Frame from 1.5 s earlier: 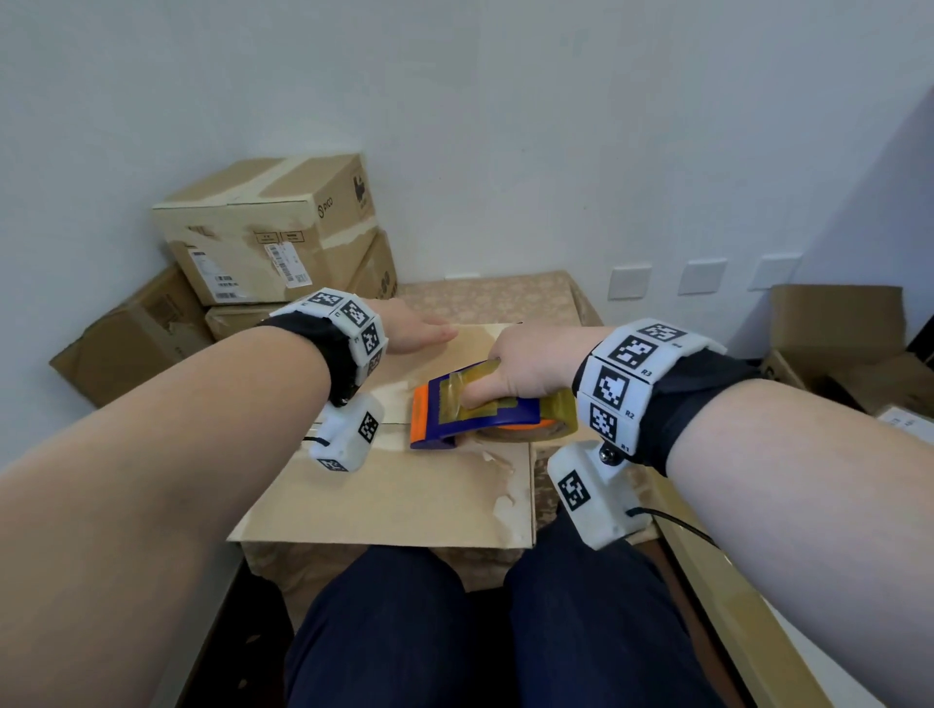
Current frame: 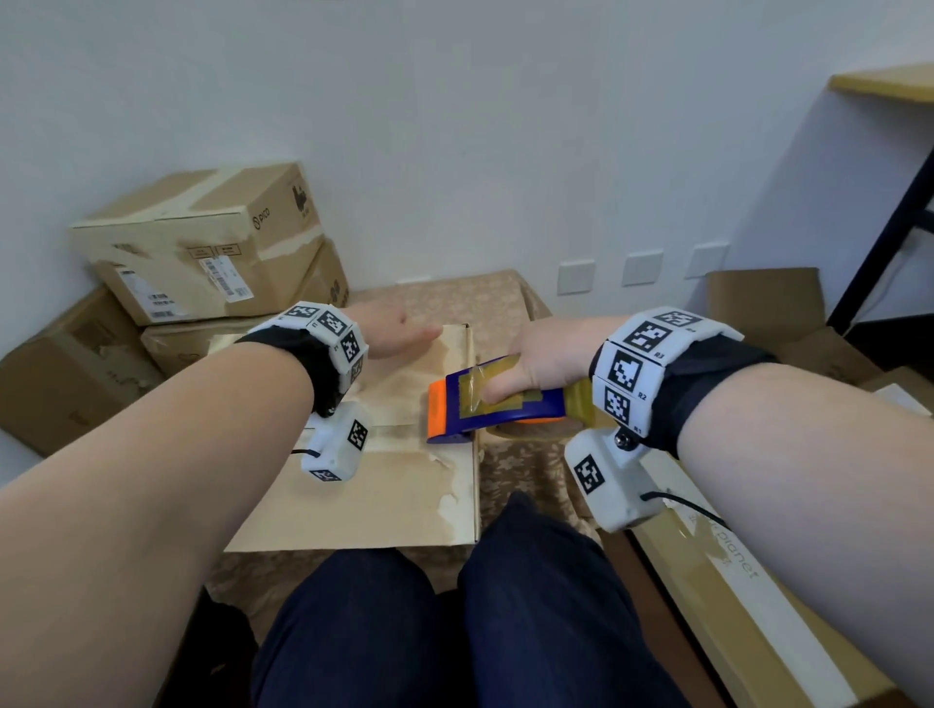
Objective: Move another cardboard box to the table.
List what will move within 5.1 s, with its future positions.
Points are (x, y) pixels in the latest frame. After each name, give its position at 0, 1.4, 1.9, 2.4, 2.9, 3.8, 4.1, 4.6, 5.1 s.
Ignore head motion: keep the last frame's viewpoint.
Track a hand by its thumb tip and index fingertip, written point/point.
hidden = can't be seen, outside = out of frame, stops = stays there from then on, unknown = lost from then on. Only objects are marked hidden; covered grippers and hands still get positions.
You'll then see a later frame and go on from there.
orange and blue tape dispenser: (505, 400) (479, 408) (559, 397) (543, 406) (503, 391) (472, 421) (490, 358) (352, 295) (351, 319)
brown PICO cardboard box: (365, 442) (329, 445) (334, 444) (343, 442) (341, 439) (339, 440) (344, 433) (321, 438) (337, 426)
left hand: (437, 327)/(398, 324) (439, 357)/(395, 330) (438, 356)/(392, 328) (438, 352)/(394, 325) (439, 356)/(398, 332) (420, 356)/(394, 337) (352, 343)/(341, 318) (231, 460)/(189, 393) (231, 485)/(210, 385)
right hand: (474, 394)/(522, 394) (454, 408)/(496, 409) (519, 397)/(557, 400) (492, 404)/(545, 399) (464, 371)/(504, 368) (437, 390)/(461, 383) (473, 318)/(495, 322) (378, 279)/(396, 286) (404, 321)/(403, 315)

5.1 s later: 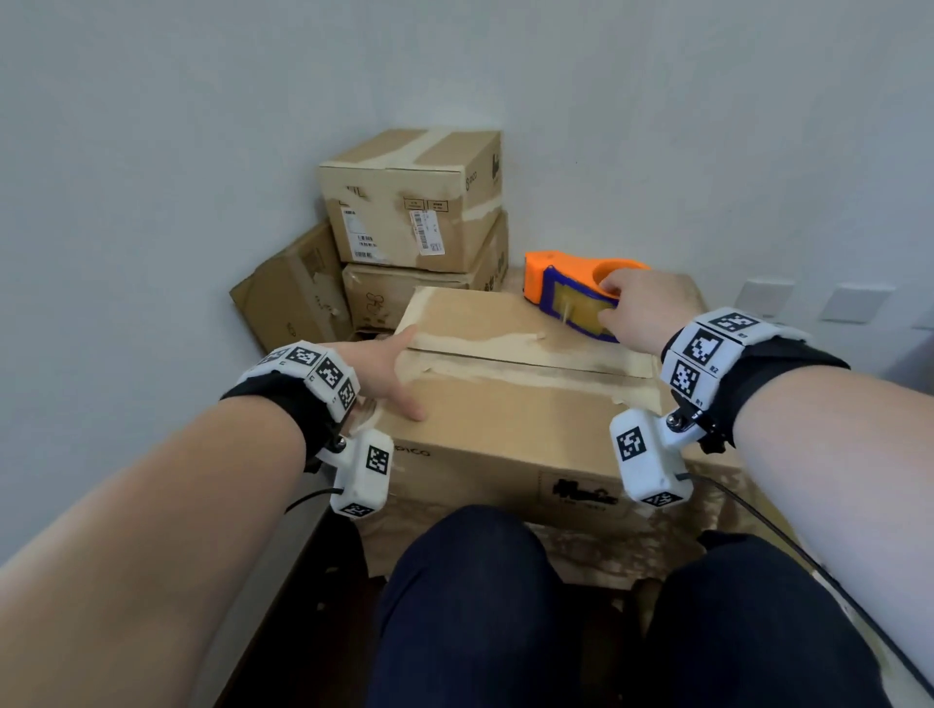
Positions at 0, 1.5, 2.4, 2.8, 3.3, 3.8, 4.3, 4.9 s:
orange and blue tape dispenser: (579, 293) (661, 272) stops
brown PICO cardboard box: (518, 394) (603, 383) (597, 381) (593, 379) (607, 380) (648, 365) (659, 355) (628, 330)
left hand: (424, 422)/(411, 327) (584, 348)/(549, 327) (500, 306)/(486, 333) (488, 313)/(502, 347) (515, 325)/(511, 354) (578, 339)/(563, 363) (606, 398)/(603, 318) (595, 372)/(611, 316)
right hand: (615, 307)/(610, 300) (675, 358)/(698, 335) (571, 353)/(617, 321) (502, 410)/(540, 325) (607, 429)/(538, 348) (675, 346)/(642, 337) (614, 427)/(609, 331) (628, 383)/(628, 316)

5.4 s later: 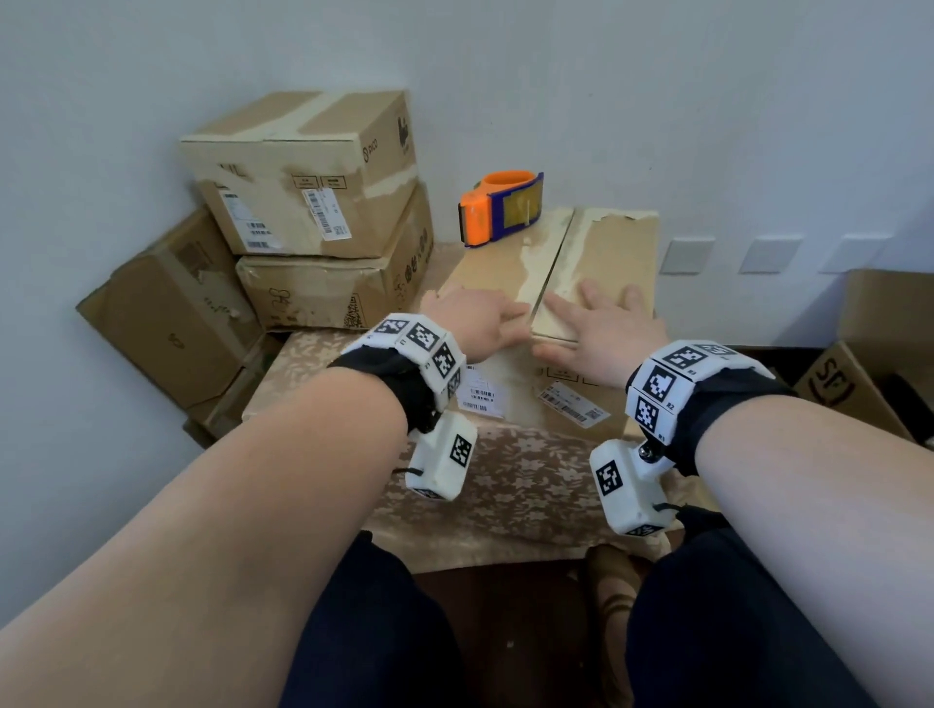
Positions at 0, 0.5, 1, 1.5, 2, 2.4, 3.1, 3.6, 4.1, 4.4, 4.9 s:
orange and blue tape dispenser: (501, 207) (501, 207) (501, 207) (501, 207) (501, 207) (501, 207) (501, 207) (501, 207) (501, 207) (488, 170) (489, 170)
brown PICO cardboard box: (547, 309) (546, 315) (541, 319) (541, 325) (542, 330) (542, 330) (545, 325) (542, 324) (534, 325) (537, 336) (537, 336)
left hand: (529, 324)/(525, 310) (509, 342)/(474, 300) (526, 322)/(540, 332) (523, 281)/(530, 305) (546, 214)/(543, 242) (555, 249)/(520, 266) (557, 375)/(533, 316) (533, 336)/(524, 314) (512, 232)/(512, 238) (453, 229)/(446, 222) (456, 224)/(458, 222)
right hand: (530, 344)/(547, 293) (537, 339)/(567, 304) (555, 316)/(545, 329) (547, 296)/(537, 307) (555, 237)/(540, 246) (549, 275)/(545, 256) (550, 357)/(545, 313) (551, 329)/(545, 303) (540, 276)/(554, 287) (555, 244)/(558, 265) (562, 227)/(541, 216)

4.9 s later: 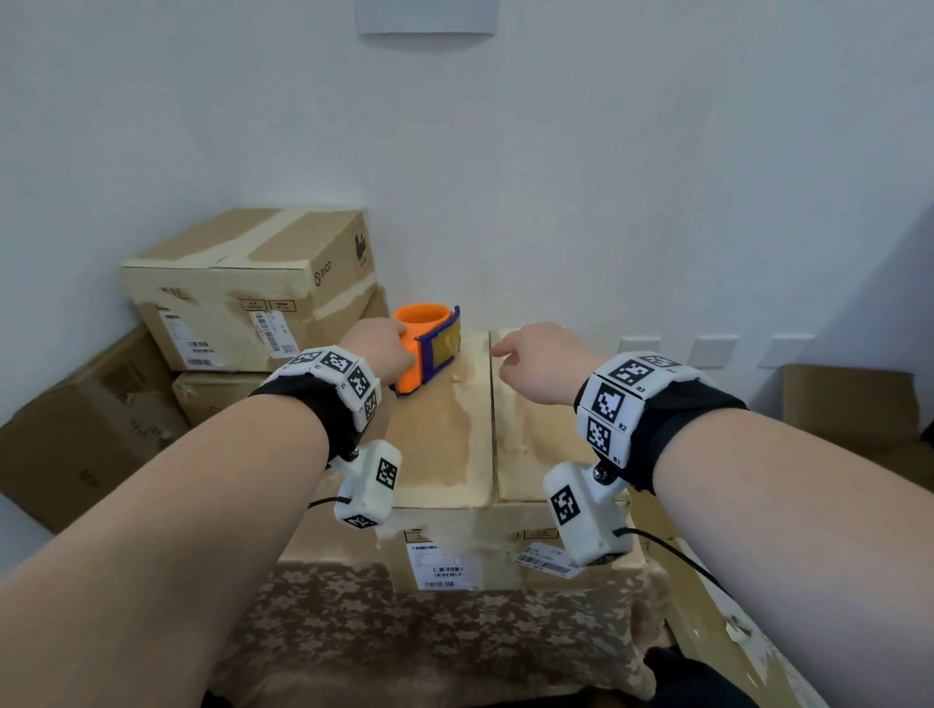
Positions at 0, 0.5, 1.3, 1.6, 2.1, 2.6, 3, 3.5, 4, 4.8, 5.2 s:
orange and blue tape dispenser: (426, 345) (464, 385) (487, 399) (484, 403) (479, 408) (521, 437) (511, 463) (510, 463) (511, 469) (500, 465) (505, 466)
left hand: (407, 352)/(409, 348) (432, 360)/(440, 342) (391, 413)/(401, 397) (389, 416)/(392, 407) (361, 408)/(374, 410) (348, 447)/(355, 475) (348, 476)/(346, 524) (343, 480)/(342, 526) (356, 492)/(357, 543) (359, 521)/(367, 541) (330, 477)/(399, 493)
right hand: (511, 360)/(492, 344) (468, 418)/(493, 388) (479, 346)/(498, 400) (488, 341)/(497, 395) (460, 369)/(485, 408) (485, 408)/(528, 425) (461, 447)/(514, 459) (452, 449)/(514, 456) (465, 451)/(515, 458) (499, 470)/(500, 476) (497, 465)/(500, 473)

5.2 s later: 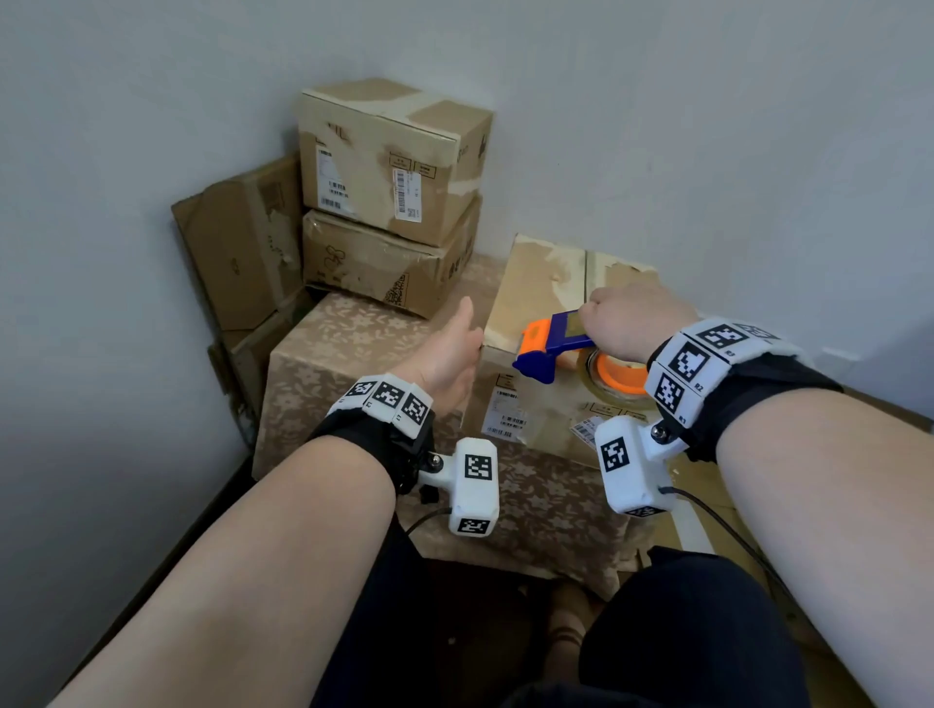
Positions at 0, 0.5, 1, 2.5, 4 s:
orange and blue tape dispenser: (581, 355) (581, 351) (563, 336) (637, 347) (706, 380)
left hand: (471, 299)/(501, 341) (520, 376)/(496, 336) (454, 326)/(491, 296) (466, 331)/(490, 301) (540, 382)/(549, 305)
right hand: (606, 327)/(606, 334) (610, 327)/(606, 332) (583, 302)/(589, 315) (632, 304)/(664, 329) (702, 335)/(728, 367)

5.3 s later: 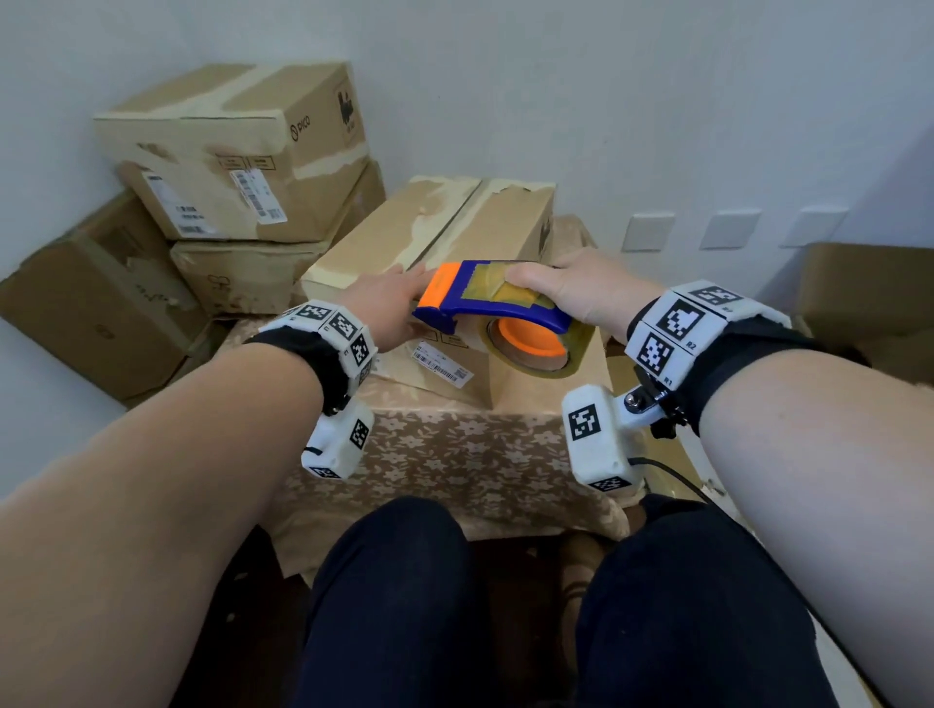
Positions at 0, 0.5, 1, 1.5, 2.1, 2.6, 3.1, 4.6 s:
orange and blue tape dispenser: (505, 311) (582, 321) (575, 335) (570, 348) (595, 362) (613, 384) (580, 365) (577, 356)
brown PICO cardboard box: (430, 277) (449, 281) (459, 276) (463, 272) (483, 271) (490, 271) (481, 270) (467, 272)
left hand: (437, 329)/(445, 283) (427, 329)/(442, 264) (454, 352)/(436, 269) (471, 293)/(461, 291) (491, 301)/(484, 289) (501, 298)/(476, 262) (492, 323)/(478, 259) (501, 353)/(484, 254)
right hand: (502, 267)/(532, 305) (580, 275)/(609, 307) (571, 293)/(611, 329) (574, 309)/(589, 353) (619, 333)/(611, 364) (625, 351)/(631, 389) (576, 310)/(596, 336) (557, 383)/(574, 385)

